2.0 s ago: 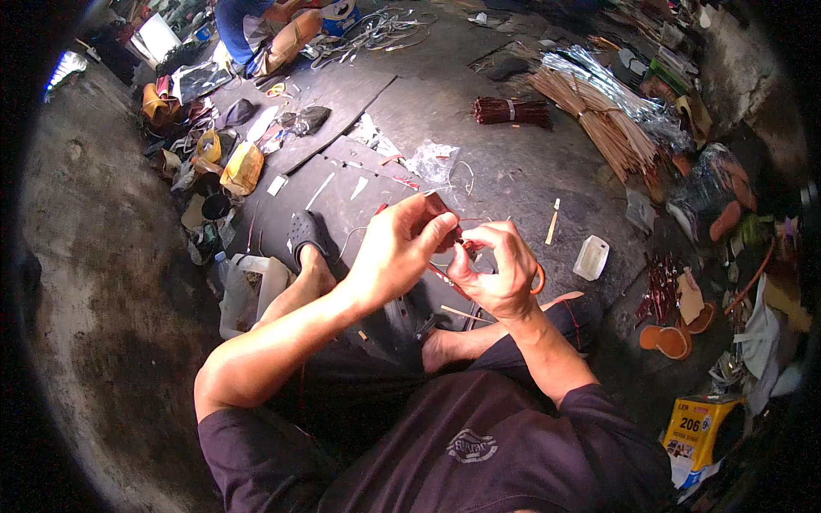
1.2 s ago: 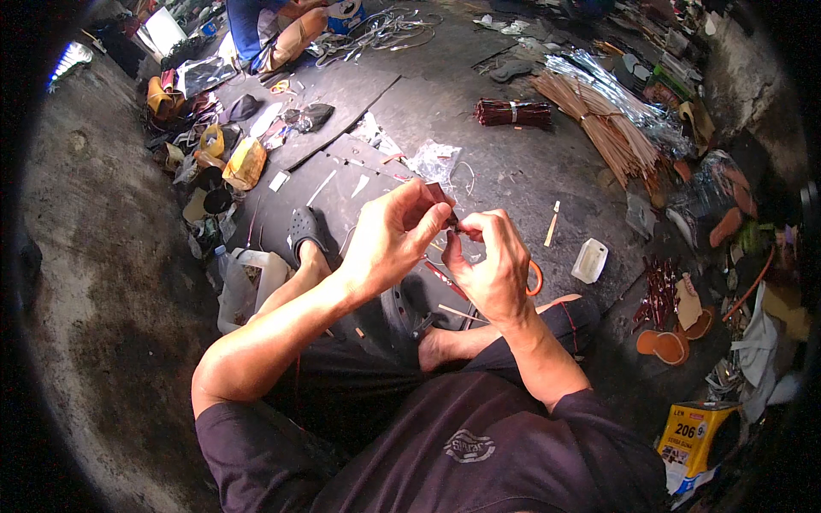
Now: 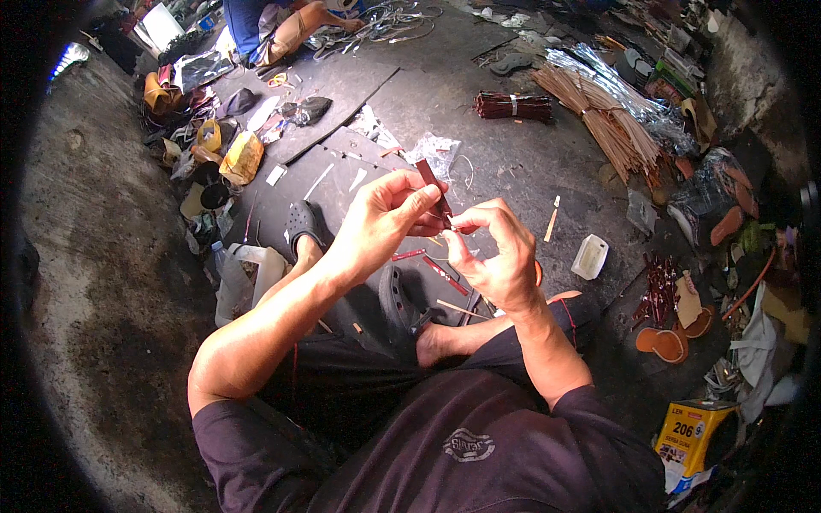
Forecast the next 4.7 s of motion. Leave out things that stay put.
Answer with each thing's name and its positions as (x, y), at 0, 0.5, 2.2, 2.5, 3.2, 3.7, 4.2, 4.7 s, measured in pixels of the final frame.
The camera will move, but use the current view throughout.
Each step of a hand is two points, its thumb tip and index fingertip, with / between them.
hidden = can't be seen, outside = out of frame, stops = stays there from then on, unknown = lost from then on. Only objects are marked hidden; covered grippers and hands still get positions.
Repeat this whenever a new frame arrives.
dark red strap with metal buckle: (441, 206) (443, 203) (448, 218) (459, 216) (499, 251) (480, 254) (483, 248) (478, 254)
orange-handled scissors: (538, 271) (538, 271) (538, 271) (538, 271) (538, 271) (510, 251) (508, 249) (513, 261)
left hand: (436, 191)/(442, 192) (441, 205)/(447, 198) (434, 209)/(441, 202) (448, 222)/(454, 222) (490, 250)/(494, 249) (474, 253)/(472, 252) (478, 246)/(475, 246) (473, 249)/(471, 251)
right hand: (451, 235)/(465, 223) (451, 240)/(460, 224) (470, 220)/(470, 222) (467, 228)/(469, 229) (499, 263)/(502, 260) (514, 270)/(531, 249) (515, 281)/(528, 265) (527, 274)/(514, 299)

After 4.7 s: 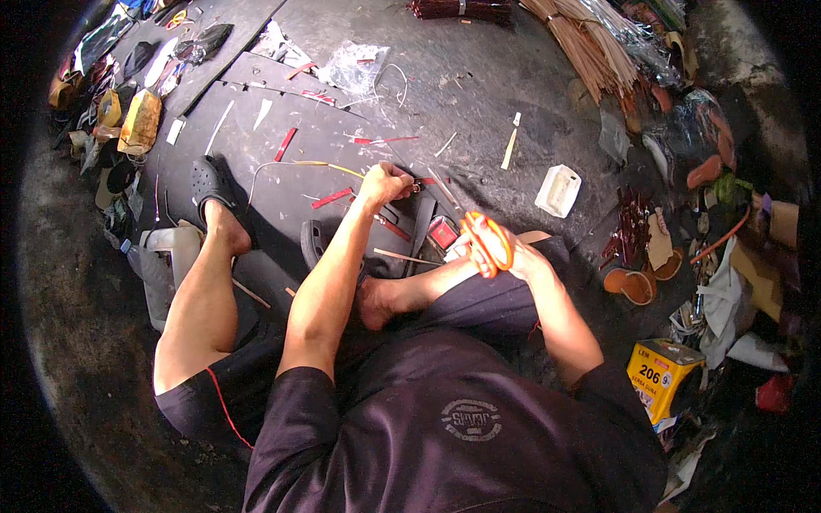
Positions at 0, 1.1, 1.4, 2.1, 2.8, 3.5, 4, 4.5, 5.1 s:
dark red strap with metal buckle: (418, 185) (422, 182) (425, 180) (428, 183) (420, 169) (469, 114) (436, 207) (426, 215) (425, 219)
orange-handled scissors: (470, 223) (460, 226) (457, 218) (449, 200) (480, 235) (493, 183) stops
left hand: (412, 179)/(409, 181) (415, 178)/(413, 180) (414, 179)/(414, 180) (417, 182)/(415, 183) (410, 158)/(409, 157) (457, 143)/(450, 124) (438, 184)/(436, 173) (398, 188)/(414, 185) (415, 192)/(421, 207)
right hand: (484, 217)/(468, 244) (471, 211)/(453, 245) (461, 197)/(454, 239) (441, 166)/(454, 212) (502, 222)/(472, 260) (471, 157)/(499, 134) (455, 226)/(469, 208) (445, 237)/(461, 224) (449, 244)/(455, 231)

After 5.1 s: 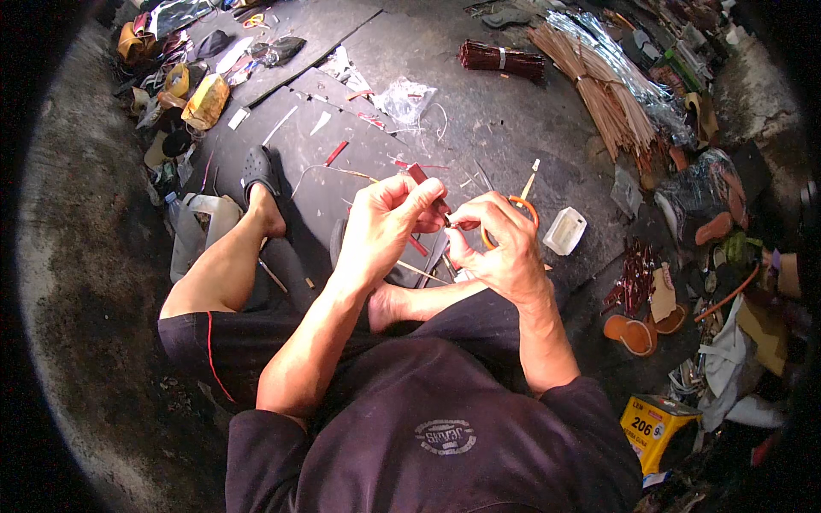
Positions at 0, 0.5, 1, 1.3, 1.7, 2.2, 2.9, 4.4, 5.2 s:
dark red strap with metal buckle: (440, 208) (453, 212) (437, 218) (440, 221) (445, 227) (447, 225) (453, 245) (449, 243) (439, 243)
left hand: (436, 184)/(439, 200) (456, 210)/(446, 206) (428, 204)/(432, 206) (428, 204)/(434, 207) (436, 213)/(440, 211) (451, 247)/(446, 194) (446, 267)/(442, 241) (444, 259)/(447, 238) (428, 245)/(437, 240)
right hand: (456, 234)/(461, 219) (451, 238)/(458, 223) (449, 243)/(452, 227) (452, 244)/(456, 229) (455, 246)/(457, 233) (458, 235)/(458, 221) (465, 259)/(468, 241) (462, 260)/(464, 244) (450, 261)/(452, 247)

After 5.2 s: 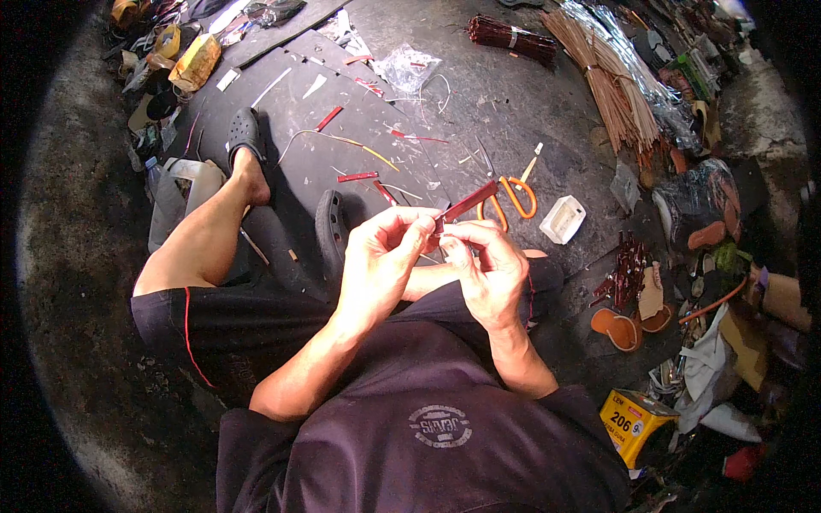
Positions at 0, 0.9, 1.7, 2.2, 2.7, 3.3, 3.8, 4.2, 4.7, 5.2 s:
dark red strap with metal buckle: (441, 222) (452, 236) (452, 247) (444, 237) (442, 225) (441, 212) (449, 224) stops
left hand: (430, 223)/(438, 218) (451, 252)/(446, 228) (446, 263)/(441, 242) (436, 245)/(436, 231) (425, 233)/(428, 226) (437, 234)/(429, 221) (438, 226)/(435, 219) (431, 214)/(433, 220) (442, 225)/(435, 224) (443, 231)/(439, 220)
right hand: (451, 242)/(454, 227) (462, 247)/(462, 230) (459, 255)/(469, 241) (458, 235)/(451, 233) (468, 208)/(450, 212) (449, 220)/(462, 189) (457, 242)/(464, 220) (451, 243)/(464, 225) stops

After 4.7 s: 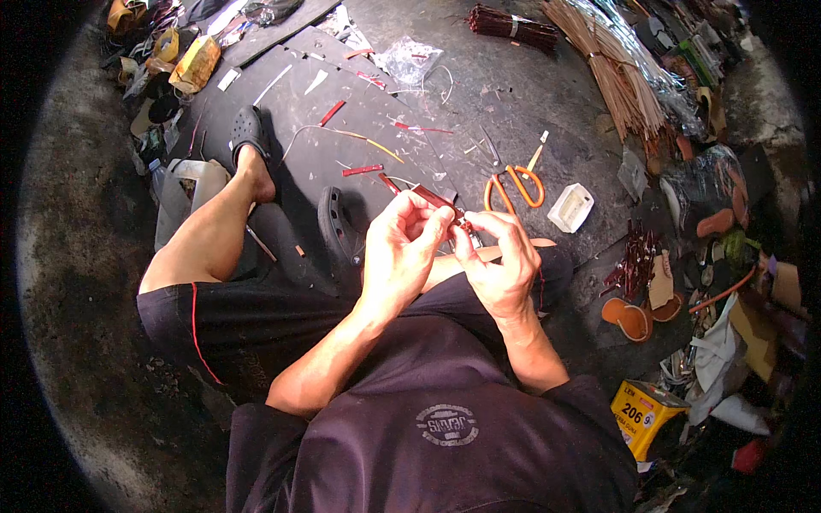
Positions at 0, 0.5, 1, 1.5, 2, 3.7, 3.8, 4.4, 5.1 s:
dark red strap with metal buckle: (459, 218) (456, 215) (444, 211) (447, 213) (440, 204) (446, 229) (447, 230) (455, 234) (461, 225)
left hand: (448, 214)/(441, 214) (449, 220)/(444, 209) (431, 206)/(438, 201) (439, 214)/(437, 215) (414, 194)/(427, 199) (442, 219)/(440, 221) (442, 218)/(442, 221) (451, 226)/(449, 221) (455, 238)/(463, 214)
right hand: (461, 232)/(474, 216) (460, 230)/(469, 217) (448, 231)/(460, 201) (456, 229)/(462, 216) (470, 211)/(463, 214) (450, 244)/(462, 228) (449, 244)/(464, 228) (453, 242)/(471, 232) (470, 229)/(469, 222)

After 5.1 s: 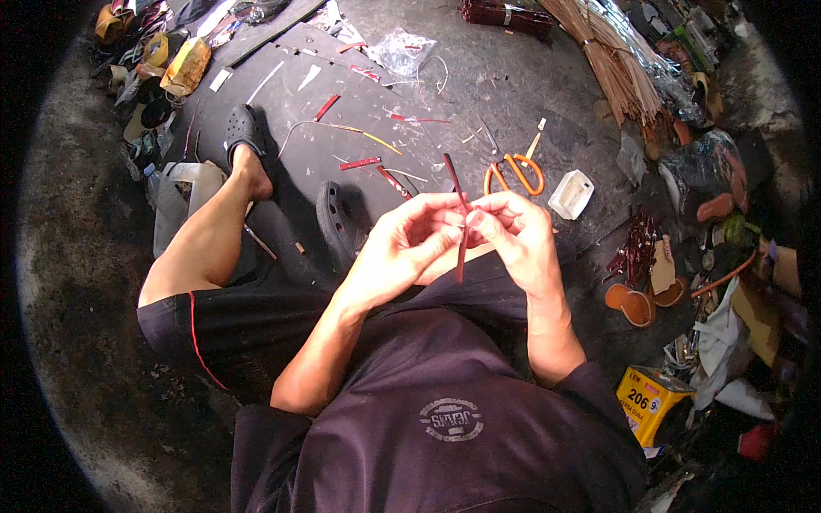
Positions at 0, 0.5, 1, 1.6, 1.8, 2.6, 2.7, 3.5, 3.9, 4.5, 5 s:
dark red strap with metal buckle: (464, 215) (466, 215) (459, 206) (443, 205) (439, 205) (447, 201) (447, 203) (451, 215) (451, 216) (464, 215) (455, 207)
left hand: (459, 229)/(466, 203) (457, 224)/(455, 200) (456, 214)/(452, 209) (441, 211)/(442, 189) (437, 201)/(433, 192) (430, 196)/(439, 194) (432, 197)/(441, 195) (447, 218)/(445, 211) (447, 208)/(454, 207) (470, 233)/(467, 217) (447, 214)/(439, 198)
right hand: (474, 218)/(472, 212) (473, 228)/(477, 210) (466, 233)/(476, 212) (449, 222)/(458, 206) (447, 224)/(459, 214) (460, 227)/(472, 211) (460, 228)/(471, 212) (463, 238)/(466, 226) (464, 245)/(467, 229) (467, 238)/(476, 220) (465, 229)/(470, 210)

